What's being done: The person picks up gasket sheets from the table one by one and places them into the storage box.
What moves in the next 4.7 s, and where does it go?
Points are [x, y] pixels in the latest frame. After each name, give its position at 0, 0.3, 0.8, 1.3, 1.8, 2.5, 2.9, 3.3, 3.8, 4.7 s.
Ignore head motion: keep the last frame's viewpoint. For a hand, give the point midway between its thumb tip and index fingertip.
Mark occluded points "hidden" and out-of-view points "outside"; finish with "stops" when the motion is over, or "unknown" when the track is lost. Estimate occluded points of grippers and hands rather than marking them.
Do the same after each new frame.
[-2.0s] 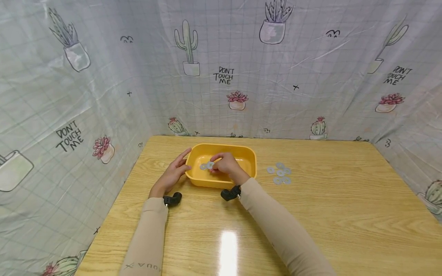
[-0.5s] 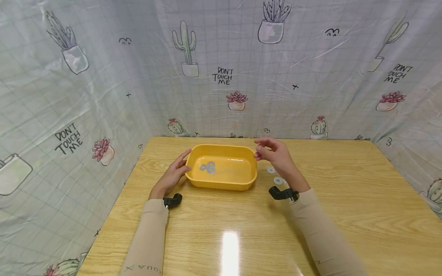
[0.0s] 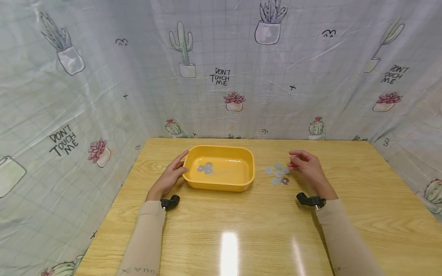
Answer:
round silver metal gasket: [285, 171] [285, 171] [285, 171] [285, 171] [285, 171] [284, 170] [286, 170] [287, 169] [287, 166] [284, 159]
right hand: [289, 156] [290, 161] [284, 169] [284, 172] [284, 173] [284, 171] [285, 170] [285, 168] [287, 165] [285, 158]

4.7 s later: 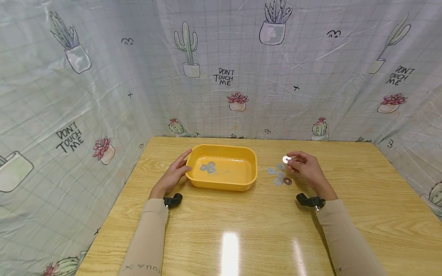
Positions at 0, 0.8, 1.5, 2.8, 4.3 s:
round silver metal gasket: [287, 159] [279, 159] [266, 162] [235, 152] [216, 156]
right hand: [287, 159] [280, 157] [266, 161] [234, 151] [215, 155]

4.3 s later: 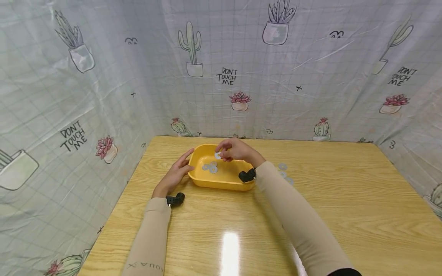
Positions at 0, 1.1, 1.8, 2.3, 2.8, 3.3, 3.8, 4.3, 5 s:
round silver metal gasket: [218, 155] [222, 165] stops
right hand: [217, 154] [221, 163] [230, 149] [270, 147] [289, 159] [283, 164] stops

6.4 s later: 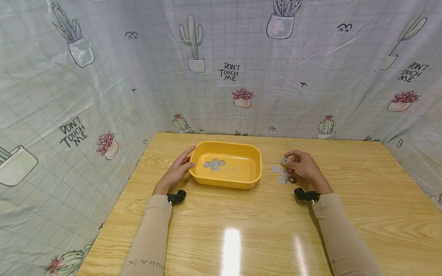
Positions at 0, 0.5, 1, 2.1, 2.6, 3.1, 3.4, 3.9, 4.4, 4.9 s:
round silver metal gasket: [285, 161] [282, 158] [275, 155] [257, 155] [248, 156] [234, 151] [229, 153] [226, 161] [231, 164] [230, 163]
right hand: [284, 160] [281, 157] [274, 154] [256, 155] [247, 155] [233, 150] [228, 152] [225, 161] [229, 163] [229, 162]

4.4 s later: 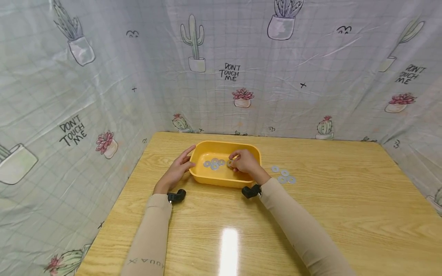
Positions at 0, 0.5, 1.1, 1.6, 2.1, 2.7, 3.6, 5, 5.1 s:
right hand: [228, 163] [228, 162] [228, 163] [225, 155] [259, 146] [286, 161] [288, 177] [288, 183] [288, 183]

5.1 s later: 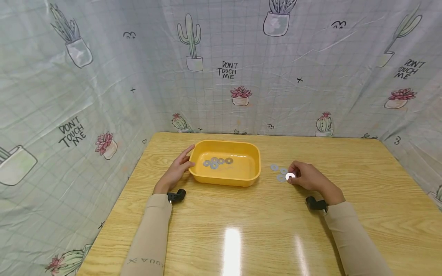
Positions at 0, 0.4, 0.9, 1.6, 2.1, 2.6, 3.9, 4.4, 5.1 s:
round silver metal gasket: [290, 176] [291, 175] [292, 172] [292, 162] [291, 157] [287, 156] [244, 151] [223, 156] [224, 167]
right hand: [288, 178] [288, 176] [291, 172] [292, 162] [291, 156] [287, 155] [244, 150] [222, 155] [223, 166]

